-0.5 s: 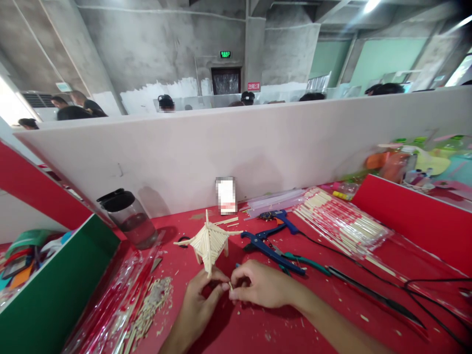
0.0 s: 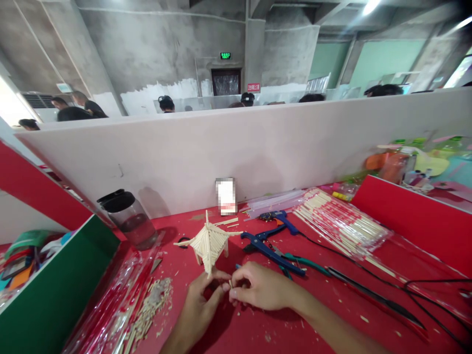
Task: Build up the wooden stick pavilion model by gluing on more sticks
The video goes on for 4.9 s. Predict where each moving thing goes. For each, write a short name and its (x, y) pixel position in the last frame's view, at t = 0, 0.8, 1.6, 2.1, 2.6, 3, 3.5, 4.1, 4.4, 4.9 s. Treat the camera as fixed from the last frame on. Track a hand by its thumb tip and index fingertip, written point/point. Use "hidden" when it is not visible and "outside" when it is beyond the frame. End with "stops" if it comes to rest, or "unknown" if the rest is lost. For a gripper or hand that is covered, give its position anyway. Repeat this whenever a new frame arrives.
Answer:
blue-handled cutting pliers: (267, 248) (267, 248) (261, 245) (259, 242) (251, 261) (242, 293) (241, 292) (240, 291) (237, 289) (235, 290)
short wooden stick: (230, 285) (225, 281) (226, 277) (225, 276) (223, 274) stops
left hand: (227, 284)/(230, 285) (226, 280)/(226, 278) (227, 277)/(229, 276) (227, 278)/(228, 282) (225, 276)/(225, 289) (225, 275)/(228, 284) (228, 277)/(229, 292) (231, 277)/(228, 294) (229, 274)/(227, 291) (229, 273)/(227, 291)
right hand: (231, 294)/(232, 306) (249, 269)/(252, 262) (264, 255)/(261, 234) (260, 249)/(262, 232) (251, 267)/(258, 262) (239, 285)/(246, 291) unknown

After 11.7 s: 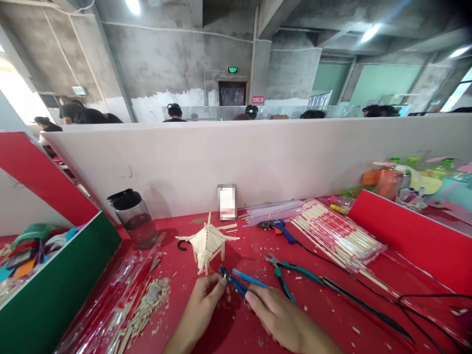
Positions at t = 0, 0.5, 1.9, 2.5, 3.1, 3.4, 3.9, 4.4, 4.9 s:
blue-handled cutting pliers: (239, 287) (240, 286) (273, 259) (277, 262) stops
short wooden stick: (225, 276) (224, 276) (222, 274) (220, 273) (208, 268) stops
left hand: (230, 276)/(228, 296) (230, 276)/(229, 297) (225, 273)/(230, 291) (227, 274)/(229, 294) (210, 269)/(206, 287) (188, 262)/(190, 266) (192, 278)/(203, 267) stops
right hand: (248, 289)/(243, 305) (247, 295)/(240, 300) (271, 261)/(271, 251) (222, 271)/(222, 275) (210, 262)/(212, 267) (206, 265)/(208, 269) stops

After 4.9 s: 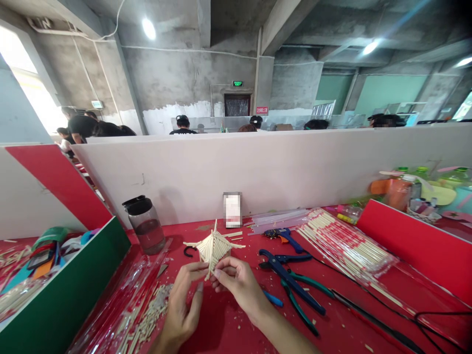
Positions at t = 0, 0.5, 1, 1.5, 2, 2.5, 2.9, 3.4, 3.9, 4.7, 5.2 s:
left hand: (199, 285)/(209, 275) (197, 286)/(205, 279) (197, 286)/(205, 278) (198, 285)/(207, 277) (198, 286)/(207, 279) (198, 285)/(207, 279) (197, 277)/(199, 275) (215, 277)/(218, 277) (217, 276)/(216, 274) stops

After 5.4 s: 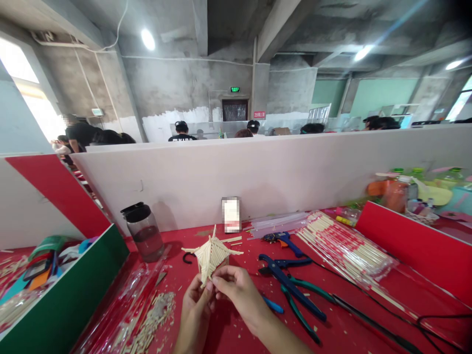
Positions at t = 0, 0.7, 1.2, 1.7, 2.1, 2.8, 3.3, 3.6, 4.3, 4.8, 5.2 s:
blue marker pen: (274, 305) (274, 305) (274, 305) (274, 305) (274, 305) (274, 305) (274, 305) (274, 305) (274, 305) (250, 292) (240, 288)
blue marker cap: hidden hidden hidden hidden hidden hidden hidden hidden hidden (241, 288) (230, 288)
right hand: (209, 277)/(211, 282) (210, 277)/(220, 278) (210, 278)/(220, 278) (210, 279)/(220, 277) (210, 278)/(220, 277) (211, 279)/(218, 277) (210, 279)/(218, 278) (211, 280)/(218, 279) (241, 292)/(237, 290) (256, 299)/(257, 298) (248, 296)/(242, 293)

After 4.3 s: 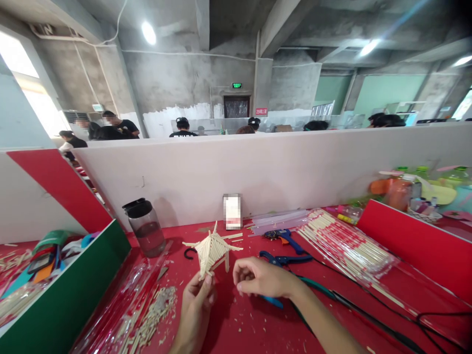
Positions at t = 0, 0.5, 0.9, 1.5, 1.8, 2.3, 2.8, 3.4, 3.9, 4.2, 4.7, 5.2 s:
blue marker pen: (271, 300) (250, 288) (241, 284) (238, 286) (245, 288) (251, 286) (245, 256) (237, 284) (234, 284) stops
blue marker cap: hidden (241, 283) (230, 283) (234, 285) (238, 289) (242, 292) (242, 292) hidden hidden hidden hidden hidden
right hand: (242, 287)/(237, 286) (256, 294)/(257, 293) (248, 292)/(242, 288) (235, 285)/(240, 290) (238, 297)/(243, 290) (258, 292)/(240, 290) (232, 268)/(226, 265) (221, 281)/(223, 281) (220, 282)/(221, 282) stops

